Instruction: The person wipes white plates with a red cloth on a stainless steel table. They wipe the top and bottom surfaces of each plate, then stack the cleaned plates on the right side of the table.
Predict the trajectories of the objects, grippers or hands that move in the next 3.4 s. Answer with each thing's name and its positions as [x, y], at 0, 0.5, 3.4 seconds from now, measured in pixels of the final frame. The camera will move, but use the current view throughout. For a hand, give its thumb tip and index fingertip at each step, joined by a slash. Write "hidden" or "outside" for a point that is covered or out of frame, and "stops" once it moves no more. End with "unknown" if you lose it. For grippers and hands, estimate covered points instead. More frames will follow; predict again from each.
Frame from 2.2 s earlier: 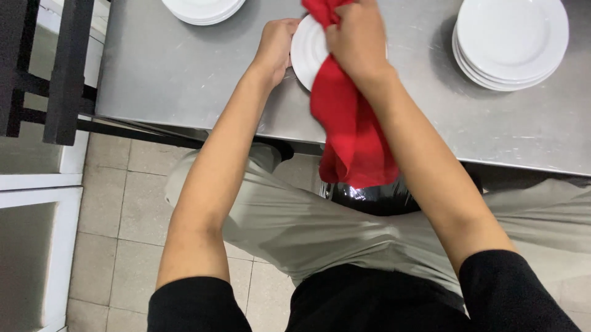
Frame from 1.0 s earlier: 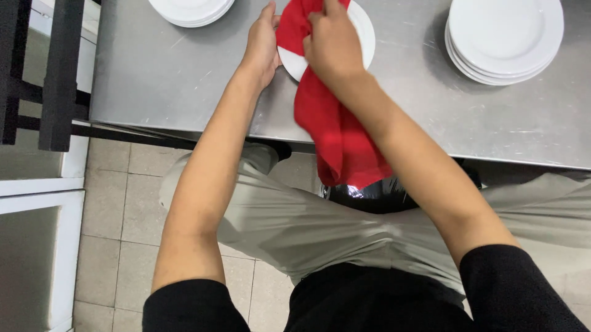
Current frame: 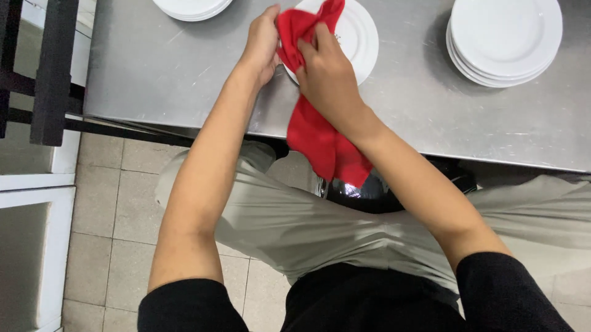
red cloth: [319, 115] [358, 104] [381, 115]
left hand: [280, 14]/[291, 21] [286, 21]/[280, 30] [373, 19]/[397, 18]
right hand: [312, 61]/[304, 51] [361, 27]/[360, 25] [394, 79]/[383, 68]

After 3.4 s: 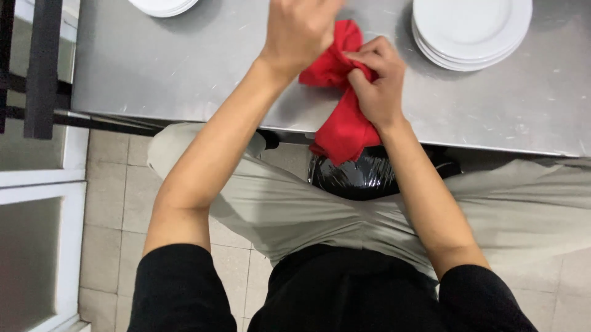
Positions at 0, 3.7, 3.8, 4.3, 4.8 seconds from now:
red cloth: [344, 101] [312, 85] [328, 82] [337, 86] [346, 85]
white plate: [163, 3] [179, 3] outside [303, 14] [316, 23]
left hand: [319, 5]/[342, 3] outside [242, 4]/outside [308, 50]/[317, 49] [312, 71]/outside
right hand: [354, 65]/[342, 54] [321, 26]/outside [348, 7]/outside [372, 5]/outside outside

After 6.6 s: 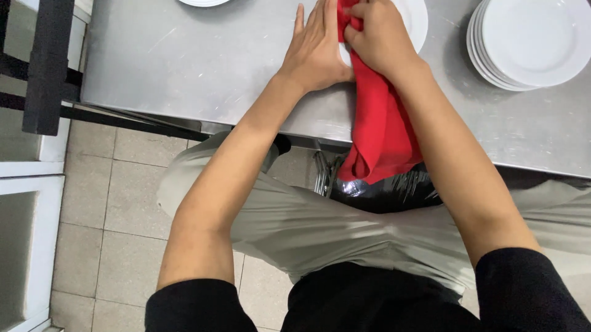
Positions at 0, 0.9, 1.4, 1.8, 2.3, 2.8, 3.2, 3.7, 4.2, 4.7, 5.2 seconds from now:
red cloth: [379, 106] [378, 108] [384, 103] [389, 111] [377, 104] [406, 104] [380, 106] [411, 106] [378, 107] [413, 104] [387, 111]
left hand: [363, 72]/outside [360, 72]/outside [373, 79]/outside [372, 76]/outside [365, 77]/outside [375, 81]/outside [371, 80]/outside [372, 83]/outside [359, 78]/outside [369, 83]/outside [365, 79]/outside
right hand: [356, 29]/[359, 32] [355, 46]/[363, 52] [377, 13]/[387, 15] [370, 62]/[378, 68] [359, 15]/[356, 8] [399, 47]/[398, 48] [357, 22]/[356, 22] [405, 45]/[403, 41] [338, 25]/[337, 23] [405, 45]/[408, 47] [358, 60]/[365, 65]

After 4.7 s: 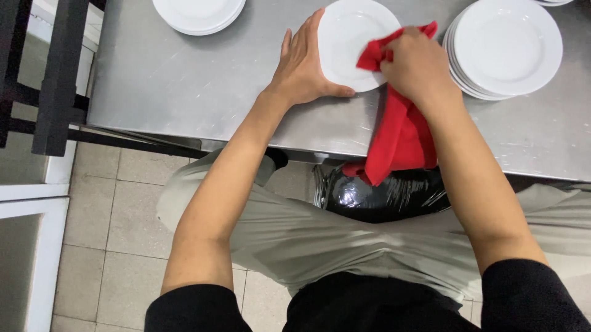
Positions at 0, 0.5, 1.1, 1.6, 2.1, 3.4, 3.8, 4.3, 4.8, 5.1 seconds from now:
red cloth: [399, 115] [374, 123] [371, 117] [397, 125] [378, 121] [394, 114] [359, 117] [363, 123] [350, 131] [368, 118]
white plate: [359, 45] [361, 42] [360, 43] [359, 43] [360, 45] [347, 21] [334, 49] [331, 44] stops
left hand: [355, 97]/[320, 9] [352, 94]/[322, 12] [354, 94]/[319, 11] [356, 96]/[318, 9] [356, 95]/[319, 12] [336, 19]/[339, 28] [307, 19]/[321, 36] [297, 18]/[313, 31] [295, 19]/[312, 27] [297, 19]/[313, 33]
right hand: [387, 62]/[390, 64] [344, 77]/[351, 81] [343, 35]/[340, 21] [363, 85]/[361, 84] [353, 44]/[347, 28] [413, 39]/[417, 9] [356, 44]/[353, 17] [362, 53]/[358, 31] [343, 84]/[332, 62] [360, 44]/[355, 26]

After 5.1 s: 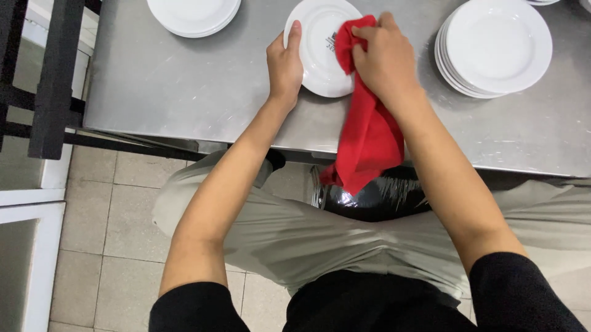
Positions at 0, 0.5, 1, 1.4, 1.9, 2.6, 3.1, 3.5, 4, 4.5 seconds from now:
red cloth: [368, 120] [343, 134] [349, 120] [347, 136] [335, 127] [358, 127] [343, 137] [349, 124] [353, 134] [332, 133]
right hand: [358, 47]/[353, 29] [332, 80]/[321, 60] [331, 50]/[332, 27] [340, 90]/[331, 68] [315, 59]/[314, 35] [354, 66]/[350, 47] [339, 96]/[332, 73] [337, 54]/[337, 30] [355, 81]/[348, 58] [314, 69]/[308, 47]

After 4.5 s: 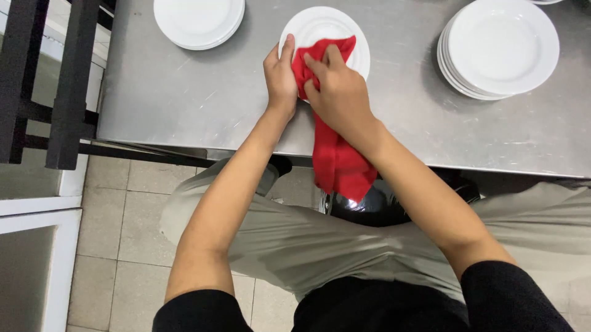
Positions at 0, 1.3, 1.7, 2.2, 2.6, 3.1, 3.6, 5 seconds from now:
red cloth: [334, 138] [349, 145] [378, 138] [384, 150] [374, 145] [366, 140] [375, 141] [348, 128]
white plate: [324, 55] [333, 52] [340, 51] [505, 13] [536, 28] [519, 31] [517, 28] [506, 42]
left hand: [289, 36]/[303, 44] [288, 34]/[310, 38] [294, 25]/[314, 29] [492, 31]/[500, 13] [499, 52]/[516, 57] [481, 68]/[499, 66] [498, 90]/[501, 58] unknown
right hand: [315, 77]/[309, 56] [334, 109]/[327, 89] [384, 93]/[382, 72] [386, 95]/[389, 99] [390, 94]/[393, 102] [407, 110]/[406, 111] [359, 97]/[357, 94] [340, 84]/[331, 73]

